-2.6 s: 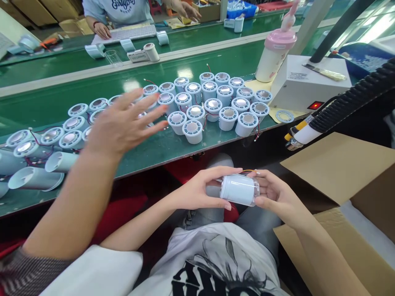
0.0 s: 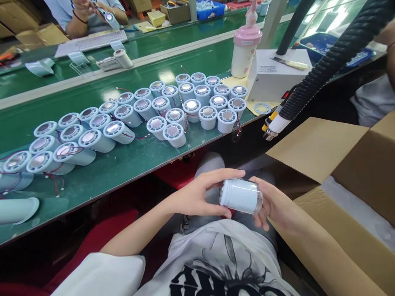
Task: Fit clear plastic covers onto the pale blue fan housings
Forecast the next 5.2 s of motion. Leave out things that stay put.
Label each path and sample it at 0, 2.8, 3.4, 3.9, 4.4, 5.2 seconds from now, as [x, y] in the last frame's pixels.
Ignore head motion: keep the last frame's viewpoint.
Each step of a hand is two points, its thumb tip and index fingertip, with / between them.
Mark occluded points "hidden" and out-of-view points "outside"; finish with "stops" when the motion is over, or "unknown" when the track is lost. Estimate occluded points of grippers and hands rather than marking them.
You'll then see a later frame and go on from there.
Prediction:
pale blue fan housing: [239, 196] [161, 72] stops
clear plastic cover: [246, 197] [165, 72] stops
pale blue fan housing: [175, 135] [175, 135] [168, 143] [205, 197] [211, 183] [223, 182]
clear plastic cover: hidden hidden hidden [227, 175] [236, 186] [246, 185]
left hand: [231, 222]/[247, 175] [165, 82]/[157, 83] [175, 141]/[166, 140] [214, 180]/[218, 185] [214, 164]/[221, 181] [234, 204]/[231, 175]

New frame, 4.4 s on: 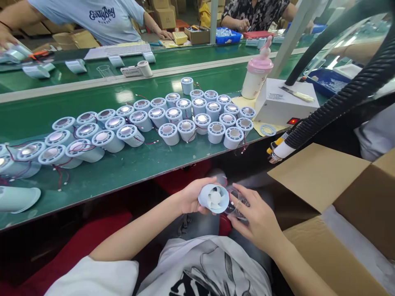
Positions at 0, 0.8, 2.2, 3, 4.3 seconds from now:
pale blue fan housing: [214, 197] [226, 198] [237, 210] [240, 214] [240, 215]
clear plastic cover: [238, 204] [248, 204] [243, 212] [247, 216] [247, 217]
left hand: [219, 178]/[223, 196] [236, 224]/[235, 192] [235, 235]/[246, 192] [234, 243]/[248, 195] [233, 242]/[250, 200]
right hand: [234, 211]/[224, 195] [246, 200]/[243, 210] [247, 230]/[247, 206] [254, 222]/[250, 204] [251, 195]/[242, 230]

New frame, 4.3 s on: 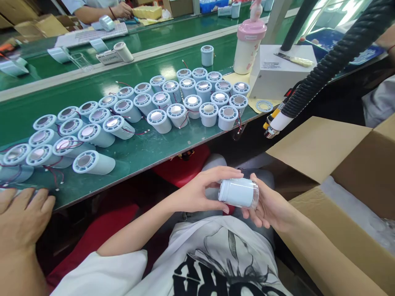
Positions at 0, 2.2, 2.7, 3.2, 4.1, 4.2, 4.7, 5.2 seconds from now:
pale blue fan housing: [237, 193] hidden [150, 35] stops
clear plastic cover: [244, 194] hidden [151, 40] stops
pale blue fan housing: [159, 121] hidden [153, 120] [127, 124] [217, 172] [218, 173] [224, 178] [221, 187]
clear plastic cover: hidden hidden hidden hidden [236, 176] [231, 178] [234, 180] [231, 188]

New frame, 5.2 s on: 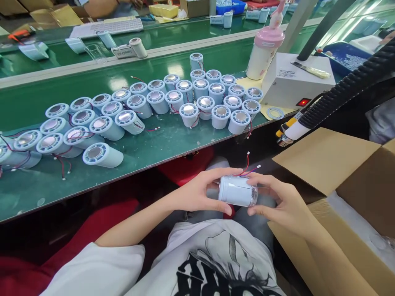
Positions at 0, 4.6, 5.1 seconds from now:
pale blue fan housing: [235, 191] [190, 45] [190, 45]
clear plastic cover: [243, 192] [190, 49] [190, 49]
pale blue fan housing: [220, 116] [220, 116] [197, 123]
pale blue fan housing: [206, 107] [201, 121] [203, 121]
left hand: [234, 218]/[246, 172] [162, 116]/[164, 115] [205, 125]/[193, 112]

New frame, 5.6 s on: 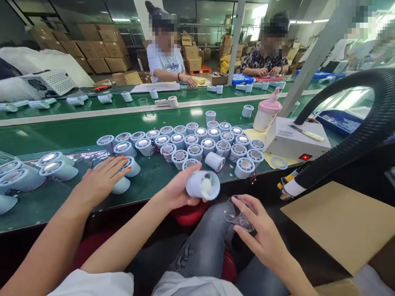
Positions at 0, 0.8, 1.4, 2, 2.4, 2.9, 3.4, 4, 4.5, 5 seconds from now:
pale blue fan housing: [217, 184] [232, 227] [240, 233] [242, 242] [242, 243] [242, 244] [271, 205] [260, 222] [256, 239] [258, 249]
clear plastic cover: [239, 214] [250, 232] [246, 236] [247, 245] [248, 246] [247, 247] [276, 212] [271, 228] [278, 254] [272, 258]
right hand: [237, 221]/[230, 199] [250, 224]/[251, 236] [250, 258]/[248, 232] [254, 258]/[250, 231] [258, 238]/[251, 232] [257, 225]/[247, 239] [282, 209]/[268, 205] [276, 214]/[263, 226] [282, 229]/[267, 245] [273, 231]/[262, 265]

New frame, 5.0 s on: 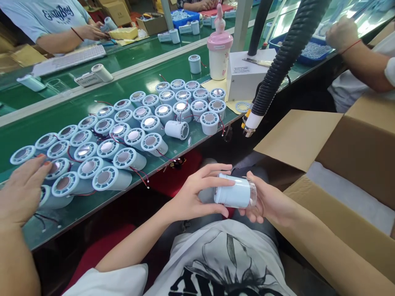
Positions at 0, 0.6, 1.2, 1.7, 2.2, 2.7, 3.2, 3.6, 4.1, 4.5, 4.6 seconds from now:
pale blue fan housing: [233, 192] [232, 196] [233, 201] [227, 200] [222, 204] [225, 201] [223, 204] [224, 207] [222, 210] stops
clear plastic cover: [241, 193] [238, 197] [240, 201] [244, 201] [254, 203] [257, 200] [256, 204] [257, 205] [253, 208] stops
left hand: [229, 222]/[238, 187] [230, 221]/[231, 175] [223, 231]/[232, 179] [222, 221]/[226, 192] [220, 223]/[237, 200] [225, 221]/[242, 196] [225, 224]/[240, 205] [226, 228]/[235, 208] [223, 230]/[234, 213] [224, 230]/[228, 216] [225, 231]/[228, 216]
right hand: [242, 172]/[236, 202] [247, 210]/[239, 178] [241, 224]/[243, 187] [247, 219]/[247, 185] [259, 218]/[254, 185] [267, 209]/[257, 181] [268, 213]/[255, 183] [268, 218]/[255, 186] [263, 222]/[251, 188] [264, 225]/[251, 189] [264, 225]/[251, 189]

